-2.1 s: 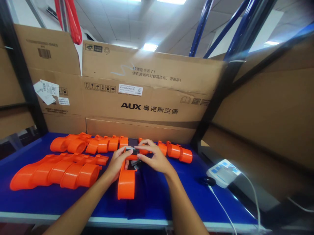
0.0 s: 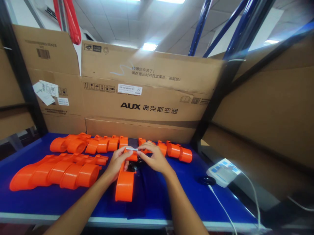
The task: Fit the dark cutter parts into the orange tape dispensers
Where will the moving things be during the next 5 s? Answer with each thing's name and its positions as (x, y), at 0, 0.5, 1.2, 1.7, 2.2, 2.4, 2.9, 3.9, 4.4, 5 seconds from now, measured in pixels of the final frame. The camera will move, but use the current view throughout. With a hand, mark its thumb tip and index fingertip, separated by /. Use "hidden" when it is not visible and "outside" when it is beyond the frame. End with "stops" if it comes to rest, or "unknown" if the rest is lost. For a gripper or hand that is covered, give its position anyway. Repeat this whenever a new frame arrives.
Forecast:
orange tape dispenser: (125, 181) (126, 181) (125, 180) (122, 176) (123, 177) (124, 177) (126, 167) (181, 164) (172, 176) (172, 176)
metal cutter blade: (132, 149) (132, 150) (134, 148) (151, 143) (147, 154) (146, 156) hidden hidden hidden hidden
left hand: (133, 151)/(134, 150) (134, 153)/(135, 151) (132, 151)/(132, 149) (127, 147)/(129, 146) (128, 147)/(130, 146) (128, 147)/(130, 146) (121, 142)/(122, 142) (121, 143)/(125, 146) (123, 144)/(124, 147) (125, 144)/(126, 148)
right hand: (138, 152)/(136, 151) (138, 151)/(138, 153) (140, 149)/(140, 151) (155, 143)/(156, 146) (148, 151)/(149, 154) (146, 153)/(147, 154) (147, 147)/(146, 148) (183, 157)/(185, 156) (169, 165)/(175, 162) (174, 157)/(172, 142)

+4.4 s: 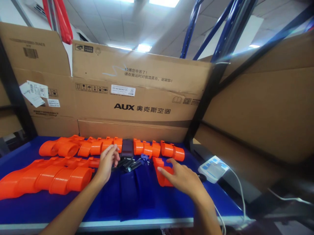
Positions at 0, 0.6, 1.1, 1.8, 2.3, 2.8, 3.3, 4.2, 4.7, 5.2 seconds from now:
orange tape dispenser: (167, 149) (165, 149) (165, 144) (168, 136) (139, 144) (115, 163) (114, 163) (117, 166) (120, 171) (131, 162)
black cutter part: hidden hidden hidden hidden hidden (117, 141) (116, 142) (119, 142) (125, 143) (133, 137)
left hand: (116, 145)/(118, 148) (118, 145)/(120, 149) (119, 145)/(121, 150) (119, 146)/(121, 150) (122, 146)/(125, 142) (114, 143)/(124, 145) (113, 143)/(126, 146) (116, 145)/(128, 148) (121, 147)/(122, 143) (131, 141)/(130, 134)
right hand: (162, 164)/(168, 161) (168, 156)/(166, 141) (166, 149)/(166, 138) (168, 142)/(168, 129) (144, 157)/(145, 134) (149, 141)/(149, 130) (156, 148)/(155, 141) (156, 140)/(153, 134) (137, 141)/(135, 136) (137, 145)/(135, 143)

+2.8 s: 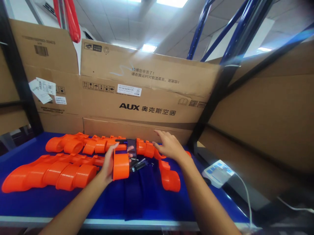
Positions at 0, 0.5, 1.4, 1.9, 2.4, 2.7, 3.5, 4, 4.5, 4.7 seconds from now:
orange tape dispenser: (121, 163) (121, 163) (123, 166) (126, 172) (137, 163) (135, 166) (120, 163) (119, 163) (121, 166) (124, 166)
translucent blue plastic strip: hidden hidden hidden hidden hidden (138, 150) (138, 157) (150, 186) (148, 191) (148, 191)
black cutter part: (122, 141) (121, 141) (124, 142) (130, 143) (138, 138) (137, 139) (126, 135) (125, 137) (128, 139) (129, 140)
left hand: (119, 143)/(129, 145) (118, 143)/(131, 146) (121, 145)/(132, 149) (126, 147)/(126, 143) (136, 141)/(135, 134) (134, 143)/(133, 135) (122, 139)/(127, 143) (120, 139)/(120, 144) (124, 141)/(123, 143) (125, 142)/(125, 140)
right hand: (153, 142)/(153, 131) (159, 149)/(159, 142) (161, 142)/(158, 135) (142, 141)/(140, 137) (142, 146)/(139, 143) (142, 148)/(137, 149) (143, 150)/(141, 148) (150, 161)/(146, 161) unknown

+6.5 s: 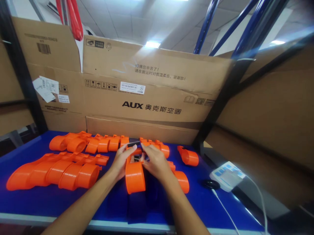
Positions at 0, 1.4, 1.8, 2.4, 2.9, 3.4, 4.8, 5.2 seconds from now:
orange tape dispenser: (135, 173) (135, 180) (129, 177) (131, 178) (133, 180) (132, 178) (132, 178) (127, 174)
small blue plastic clip: (139, 148) (141, 150) (161, 145) hidden hidden hidden hidden hidden
black cutter part: (134, 144) (135, 149) (135, 147) (135, 148) (139, 150) (160, 149) hidden hidden
metal cutter blade: hidden (136, 146) (133, 144) (133, 144) (134, 145) (134, 145) (148, 147) (158, 153)
left hand: (137, 146)/(136, 144) (138, 148)/(139, 148) (135, 146)/(134, 147) (136, 146)/(134, 147) (138, 147)/(138, 147) (136, 146)/(136, 146) (136, 148)/(136, 146) (131, 143)/(130, 142)
right hand: (145, 153)/(139, 143) (144, 154)/(140, 149) (162, 146)/(157, 143) (158, 152)/(155, 148) (143, 154)/(139, 147) (163, 146)/(160, 144) (152, 146)/(152, 146) (159, 153)/(158, 154)

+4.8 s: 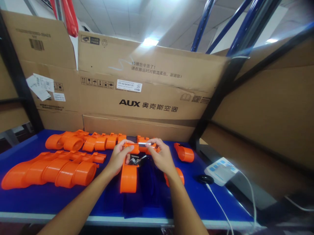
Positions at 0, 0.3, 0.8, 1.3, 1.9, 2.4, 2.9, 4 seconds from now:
orange tape dispenser: (129, 174) (124, 171) (126, 162) (131, 147) (172, 147) (170, 150) stops
orange tape dispenser: (184, 153) (184, 153) (184, 153) (184, 153) (184, 153) (183, 149) (182, 151) (125, 158)
metal cutter blade: (145, 144) (154, 150) hidden hidden hidden hidden hidden hidden
left hand: (133, 145)/(133, 143) (128, 141)/(127, 140) (120, 137)/(120, 138) (114, 133)/(122, 135) (124, 138)/(127, 139) (127, 140)/(129, 141) (132, 143)/(133, 145) (127, 139)/(129, 138)
right hand: (149, 143)/(148, 144) (156, 150)/(155, 151) (145, 148)/(143, 151) (135, 157)/(131, 143) (171, 143)/(174, 141) (182, 140)/(186, 138) (180, 146)/(183, 144) (141, 138)/(137, 138)

